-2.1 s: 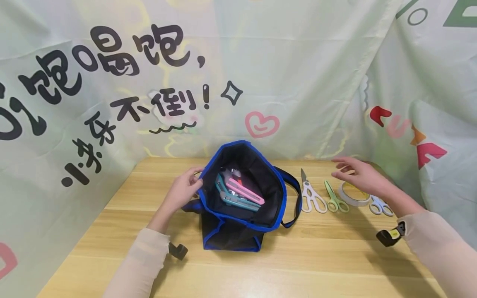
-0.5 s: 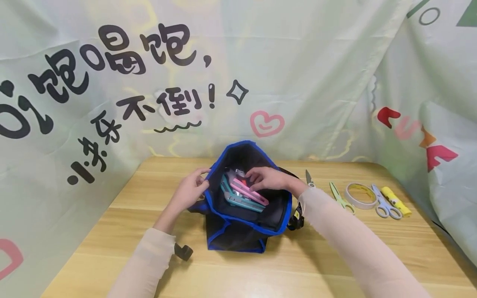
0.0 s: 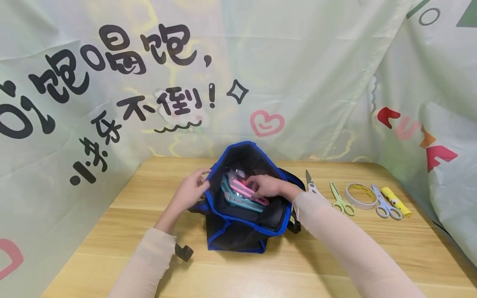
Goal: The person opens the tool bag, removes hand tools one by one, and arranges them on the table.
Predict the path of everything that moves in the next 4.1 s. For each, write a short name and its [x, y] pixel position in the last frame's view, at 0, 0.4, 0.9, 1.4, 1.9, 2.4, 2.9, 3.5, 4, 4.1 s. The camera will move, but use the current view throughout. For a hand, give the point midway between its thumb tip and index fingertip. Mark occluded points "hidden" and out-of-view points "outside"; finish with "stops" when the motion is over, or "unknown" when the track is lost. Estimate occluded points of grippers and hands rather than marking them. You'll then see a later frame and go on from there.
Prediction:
pink utility knife: [249, 191] [249, 192] [258, 168] [292, 171] [322, 190] [336, 218] [336, 238] [334, 242] stops
right hand: [252, 193] [252, 192] [262, 170] [296, 170] [325, 186] [339, 212] [337, 231] [334, 235] stops

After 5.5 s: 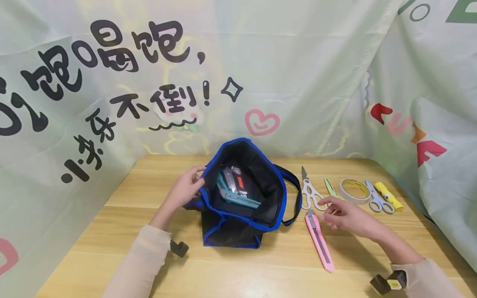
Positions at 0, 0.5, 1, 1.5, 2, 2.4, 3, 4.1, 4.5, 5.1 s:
teal utility knife: [240, 199] [240, 199] [240, 199] [240, 199] [240, 199] [236, 201] [237, 194] [287, 178] [312, 191] [334, 211]
right hand: [325, 212] [296, 189] [259, 176] [239, 177] [237, 195] [241, 201] [240, 195] [288, 170] [315, 182] [338, 201]

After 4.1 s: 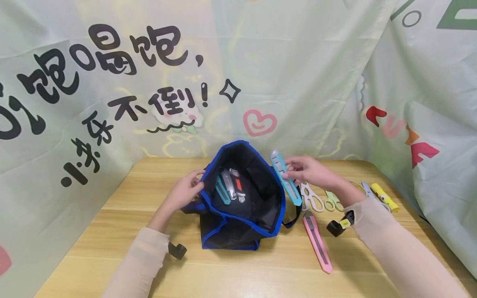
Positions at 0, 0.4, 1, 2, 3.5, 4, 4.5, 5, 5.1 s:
teal utility knife: [286, 178] [311, 190] [332, 210] [343, 241] [341, 242] [340, 241] [333, 229] stops
right hand: [287, 170] [313, 182] [336, 200] [345, 234] [344, 237] [345, 236] [340, 218] [304, 193] [295, 188]

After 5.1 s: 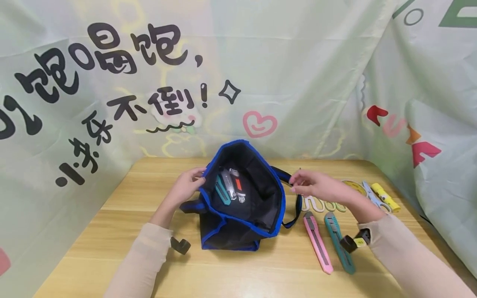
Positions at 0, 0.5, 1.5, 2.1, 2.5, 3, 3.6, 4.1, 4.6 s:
black and white utility knife with red slider: [238, 185] [238, 185] [238, 185] [238, 185] [239, 186] [240, 186] [240, 186] [240, 184] [247, 175]
right hand: [295, 188] [257, 165] [240, 177] [240, 181] [240, 183] [241, 184] [242, 183] [241, 181] [248, 169]

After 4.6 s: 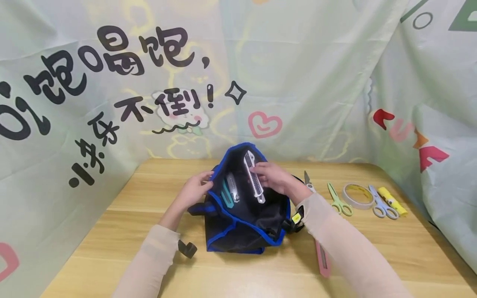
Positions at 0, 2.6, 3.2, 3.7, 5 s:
black and white utility knife with red slider: [253, 176] [373, 249] [372, 249] [373, 250] [367, 256]
right hand: [254, 170] [367, 237] [369, 237] [370, 236] [341, 202]

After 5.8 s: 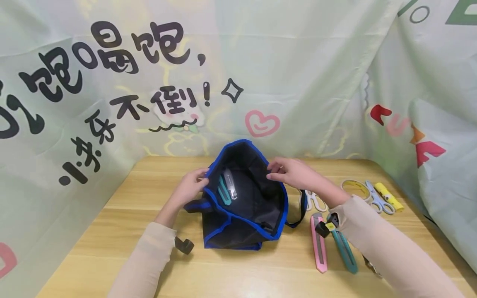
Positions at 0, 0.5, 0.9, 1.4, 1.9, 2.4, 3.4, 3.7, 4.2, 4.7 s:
silver utility knife: [230, 184] [230, 184] [230, 184] [230, 187] [231, 179] [233, 177] [245, 173] [253, 170] [272, 171] [310, 180]
right hand: [272, 173] [244, 167] [233, 172] [231, 174] [233, 181] [238, 184] [249, 172] [255, 164] [276, 163] [315, 169]

